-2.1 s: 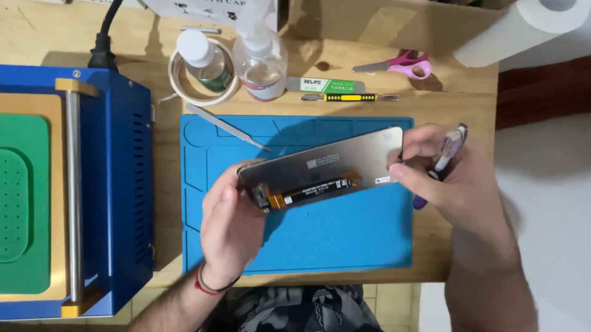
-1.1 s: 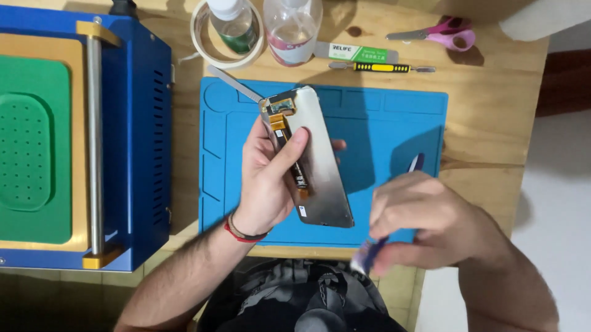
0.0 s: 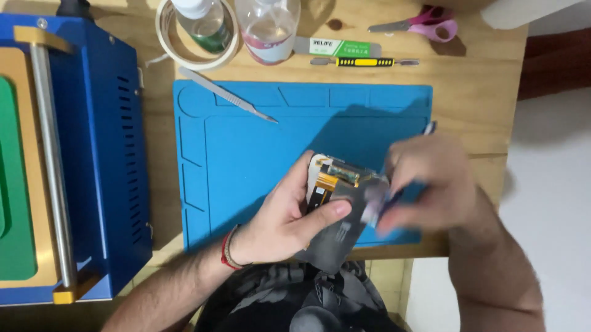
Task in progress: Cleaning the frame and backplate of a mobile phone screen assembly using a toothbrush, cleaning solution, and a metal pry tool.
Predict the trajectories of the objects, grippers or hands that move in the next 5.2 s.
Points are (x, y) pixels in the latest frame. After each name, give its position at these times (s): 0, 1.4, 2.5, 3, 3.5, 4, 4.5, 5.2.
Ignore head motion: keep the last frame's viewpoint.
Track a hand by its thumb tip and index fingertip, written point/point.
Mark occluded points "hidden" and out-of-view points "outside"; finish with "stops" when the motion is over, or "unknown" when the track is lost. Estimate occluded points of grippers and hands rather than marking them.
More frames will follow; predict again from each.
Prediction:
phone screen assembly: (340, 210) (329, 207) (326, 214) (313, 209) (302, 198) (295, 192) (277, 163) (345, 231)
purple and white toothbrush: (403, 181) (420, 182) (408, 164) (429, 118) (384, 172) (374, 220) (397, 195) (412, 160)
left hand: (345, 204)/(343, 181) (348, 207)/(338, 181) (343, 211)/(331, 182) (330, 203)/(313, 175) (321, 184)/(303, 155) (305, 170)/(284, 137) (238, 171)/(221, 122) (360, 218)/(377, 190)
right hand: (381, 231)/(392, 201) (391, 189)/(389, 174) (409, 190)/(394, 189) (408, 115)/(408, 123) (366, 177)/(366, 205) (358, 275)/(352, 260) (348, 196)/(347, 189) (431, 163)/(369, 126)

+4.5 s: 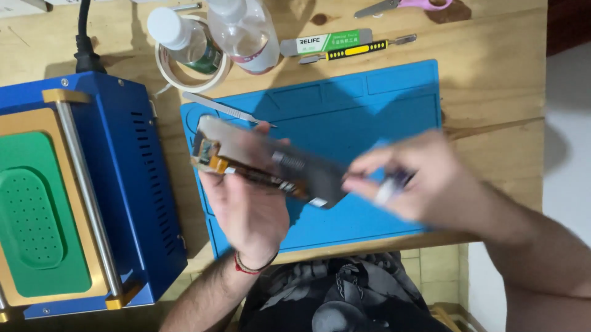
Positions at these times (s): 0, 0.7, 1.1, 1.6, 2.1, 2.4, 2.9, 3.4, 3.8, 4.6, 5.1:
phone screen assembly: (272, 166) (346, 223) (345, 206) (344, 221) (355, 236) (359, 243) (327, 203) (333, 214) (324, 214) (319, 221) (315, 218)
purple and white toothbrush: (399, 181) (401, 143) (454, 101) (414, 131) (401, 141) (418, 120) (404, 125) (434, 109) (399, 149) (392, 159) (384, 179)
left hand: (235, 179)/(217, 136) (359, 209)/(376, 178) (349, 198)/(368, 165) (355, 209)/(371, 181) (363, 224)/(381, 201) (366, 235)/(386, 215) (338, 183)/(309, 210) (344, 198)/(350, 202) (337, 195)/(321, 216) (321, 192)/(327, 181) (315, 189)/(324, 180)
right hand: (348, 188)/(346, 181) (415, 144)/(356, 115) (383, 116)/(386, 117) (367, 148)/(362, 140) (362, 167)/(369, 175) (364, 145)/(365, 132) (374, 129)/(379, 120) (378, 116)/(378, 132) (380, 185)/(375, 168) (375, 204)/(367, 191) (373, 223)/(358, 217)

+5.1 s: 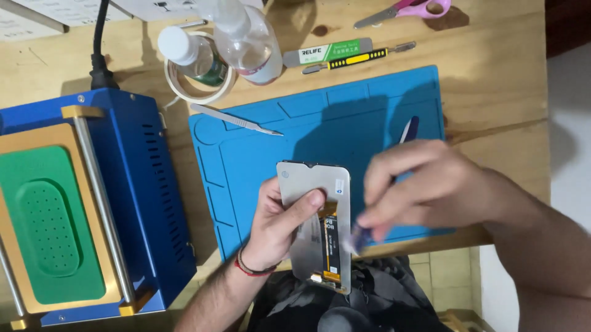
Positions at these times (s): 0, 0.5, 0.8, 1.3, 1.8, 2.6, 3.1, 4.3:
phone screen assembly: (318, 225) (316, 221) (314, 222) (303, 219) (291, 203) (288, 167) (276, 146) (309, 182)
purple and white toothbrush: (384, 186) (406, 150) (402, 156) (414, 129) (373, 198) (390, 184) (412, 134) (438, 117)
left hand: (317, 196)/(326, 187) (310, 188)/(317, 189) (310, 189)/(316, 186) (295, 184)/(310, 166) (280, 179)/(291, 161) (263, 173)/(269, 130) (329, 189)/(326, 177) (358, 227)/(355, 228)
right hand: (375, 230)/(360, 224) (380, 171)/(390, 193) (373, 195)/(380, 193) (365, 160)/(364, 156) (368, 237)/(352, 238) (353, 198)/(349, 182) (370, 157)/(358, 148) (391, 124)/(417, 117)

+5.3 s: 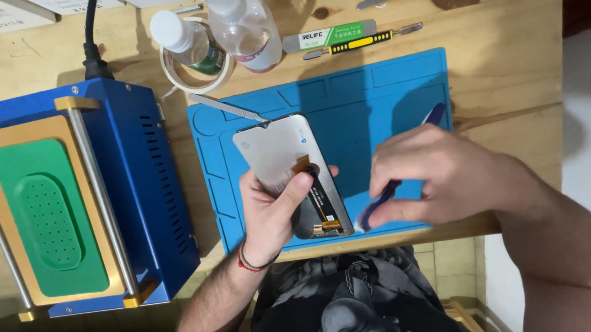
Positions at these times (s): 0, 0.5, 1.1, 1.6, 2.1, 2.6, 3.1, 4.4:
phone screen assembly: (295, 179) (308, 191) (317, 199) (337, 209) (342, 207) (336, 195) (334, 191) (357, 213)
purple and white toothbrush: (399, 172) (394, 180) (434, 114) (403, 163) (451, 99) (458, 90) (422, 113) (412, 125)
left hand: (307, 178)/(313, 161) (326, 191)/(329, 171) (331, 199)/(332, 178) (352, 219)/(354, 199) (351, 211)/(355, 191) (342, 189)/(327, 211) (341, 183)/(319, 210) (364, 206)/(340, 221)
right hand: (368, 228)/(377, 207) (370, 247)/(367, 226) (373, 154)/(396, 136) (386, 226)/(389, 192) (417, 107)/(423, 101) (415, 81)/(395, 93) (395, 109)/(366, 121) (367, 160)/(364, 158)

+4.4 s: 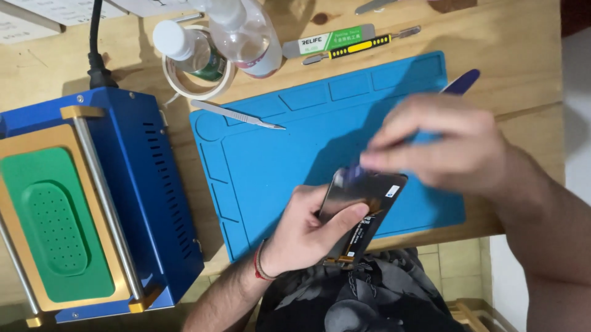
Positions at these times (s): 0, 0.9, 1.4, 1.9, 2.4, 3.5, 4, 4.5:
phone screen assembly: (358, 216) (310, 190) (348, 203) (340, 204) (330, 204) (338, 198) (358, 200) (366, 176)
purple and white toothbrush: (410, 127) (406, 79) (407, 74) stops
left hand: (364, 209)/(341, 223) (305, 176)/(308, 179) (353, 193)/(346, 195) (348, 199)/(347, 196) (333, 197)/(339, 160) (345, 195)/(342, 198) (364, 203)/(369, 184) (285, 240)/(362, 167)
right hand: (366, 163)/(363, 161) (371, 91)/(394, 81) (337, 175)/(353, 149) (388, 154)/(368, 150) (377, 135)/(360, 143) (376, 140)/(379, 153) (359, 172)/(358, 168) (391, 109)/(388, 96)

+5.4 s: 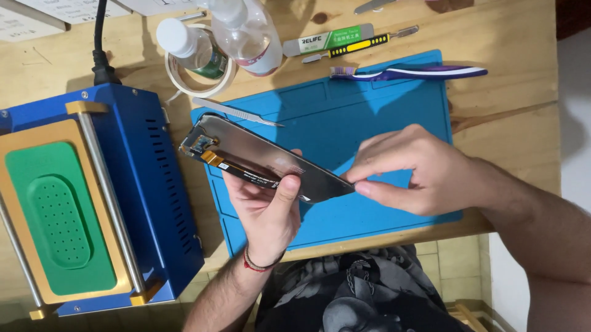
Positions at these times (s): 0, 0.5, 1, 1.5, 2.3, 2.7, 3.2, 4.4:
phone screen assembly: (268, 160) (283, 164) (269, 161) (298, 157) (390, 239) (374, 247) (312, 213) (300, 163)
metal scalpel: (238, 113) (238, 113) (238, 113) (238, 113) (238, 113) (238, 113) (234, 122) (422, 147)
left hand: (292, 179)/(247, 145) (312, 183)/(267, 144) (293, 181)/(245, 146) (325, 179)/(291, 148) (375, 267)/(380, 236) (357, 288)/(355, 248) (320, 246)/(317, 166) (314, 169)/(293, 139)
right hand: (353, 187)/(345, 191) (354, 178)/(361, 187) (364, 184)/(368, 186) (351, 194)/(354, 186) (370, 38)/(372, 41) (251, 125)/(257, 110) (265, 134)/(273, 141) (346, 168)/(361, 157)

